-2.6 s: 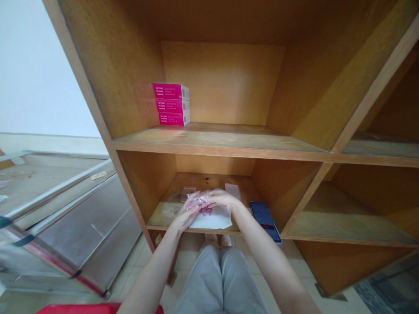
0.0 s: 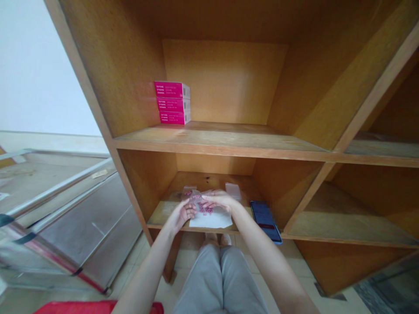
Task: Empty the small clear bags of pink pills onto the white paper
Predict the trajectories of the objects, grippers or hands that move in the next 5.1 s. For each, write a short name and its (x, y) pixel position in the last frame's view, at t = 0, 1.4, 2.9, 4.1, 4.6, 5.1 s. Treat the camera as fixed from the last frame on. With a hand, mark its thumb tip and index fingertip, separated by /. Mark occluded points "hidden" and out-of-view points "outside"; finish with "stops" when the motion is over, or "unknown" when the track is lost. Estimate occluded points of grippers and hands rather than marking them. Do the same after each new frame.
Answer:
left hand: (191, 202)/(193, 206) (196, 201)/(196, 196) (209, 204)/(208, 200) (210, 203)/(209, 196) (208, 203)/(206, 195) (202, 198)/(201, 191)
right hand: (203, 198)/(200, 200) (210, 194)/(208, 195) (216, 191)/(207, 192) (222, 193)/(211, 191) (221, 193)/(212, 192) (217, 194)/(211, 192)

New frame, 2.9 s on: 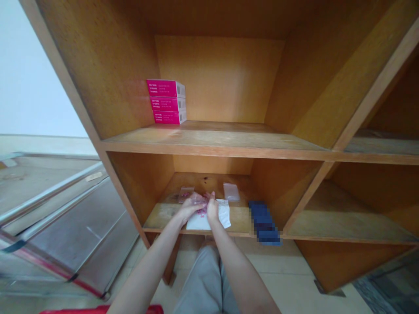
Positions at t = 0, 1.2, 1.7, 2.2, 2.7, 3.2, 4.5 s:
left hand: (206, 206)/(205, 201) (207, 205)/(206, 198) (205, 205)/(203, 197) (198, 200)/(198, 192) (194, 201)/(192, 192) (194, 209)/(194, 200) (194, 203)/(196, 200)
right hand: (214, 192)/(204, 193) (219, 194)/(208, 192) (219, 194)/(209, 193) (214, 195)/(209, 193) (206, 196)/(204, 198) (209, 203)/(209, 203) (211, 192)/(211, 191)

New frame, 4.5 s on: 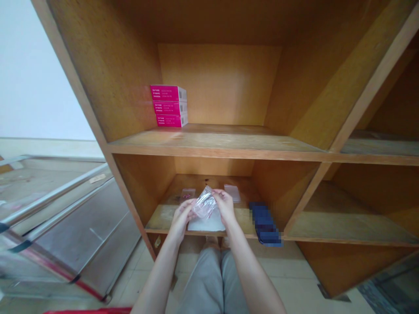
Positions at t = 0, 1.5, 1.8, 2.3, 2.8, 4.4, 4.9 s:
small clear zip bag: (204, 204) (203, 210) (204, 209) (204, 211) (205, 210) hidden (230, 193)
left hand: (195, 203)/(197, 201) (202, 199)/(203, 198) (204, 199)/(204, 199) (203, 201)/(204, 202) (203, 202)/(204, 205) (182, 201)/(181, 195) (181, 202)/(179, 197)
right hand: (212, 192)/(212, 192) (208, 195)/(208, 200) (206, 199)/(206, 198) (205, 201)/(205, 202) (208, 200)/(207, 203) unknown

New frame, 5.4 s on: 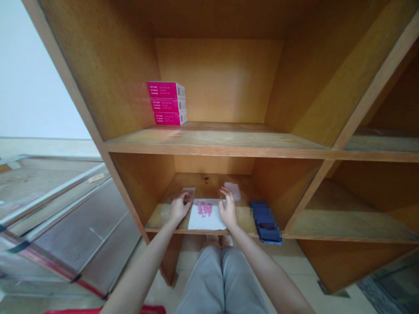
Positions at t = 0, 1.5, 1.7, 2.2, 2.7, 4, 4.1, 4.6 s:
small clear zip bag: (188, 194) (187, 186) (193, 190) (196, 201) (190, 202) stops
left hand: (191, 201)/(190, 194) (180, 187)/(178, 186) (183, 192)/(183, 192) (189, 201)/(185, 196) (195, 202)/(197, 199) (196, 203)/(198, 204) stops
right hand: (223, 200)/(220, 191) (223, 203)/(218, 197) (221, 197)/(218, 192) (208, 195)/(207, 195) (202, 199)/(199, 198) (202, 202)/(200, 203) (202, 202)/(200, 203) (205, 199)/(203, 196)

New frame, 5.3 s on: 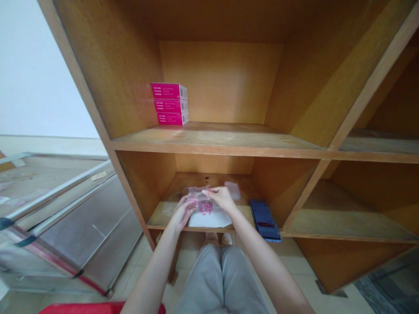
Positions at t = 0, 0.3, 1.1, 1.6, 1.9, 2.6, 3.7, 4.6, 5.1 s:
left hand: (194, 202)/(192, 196) (202, 206)/(202, 191) (197, 203)/(199, 195) (191, 203)/(191, 191) (191, 203)/(190, 190) (194, 205)/(194, 194) (198, 203)/(198, 193) stops
right hand: (203, 192)/(203, 195) (202, 194)/(201, 197) (202, 196)/(205, 201) (203, 196)/(205, 201) (203, 196)/(205, 200) (205, 193)/(205, 195) (209, 195)/(209, 197) (220, 190)/(216, 188) (221, 193)/(213, 189)

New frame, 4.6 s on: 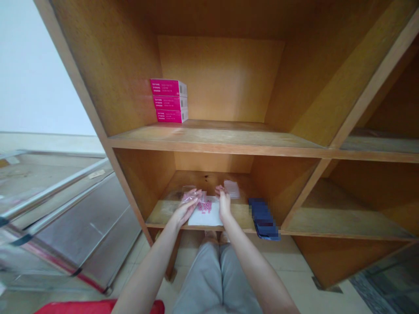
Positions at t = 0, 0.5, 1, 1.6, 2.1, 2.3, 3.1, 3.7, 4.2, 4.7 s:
small clear zip bag: (194, 197) (197, 200) (200, 200) (201, 200) (201, 200) (201, 199) (200, 191) (203, 193) (204, 201) (204, 202)
left hand: (197, 200)/(196, 191) (199, 202)/(199, 192) (206, 204)/(205, 194) (206, 205)/(206, 194) (205, 204)/(204, 193) (204, 203)/(203, 192) (201, 197)/(194, 185) (196, 199)/(191, 187) (200, 193)/(200, 190) (199, 195)/(199, 193)
right hand: (219, 189)/(215, 187) (220, 191)/(212, 187) (215, 191)/(206, 191) (218, 192)/(209, 190) (220, 194)/(213, 191) (221, 194)/(213, 191) (214, 192)/(214, 193) (218, 190)/(217, 191) (211, 191)/(211, 189) (211, 193)/(208, 196)

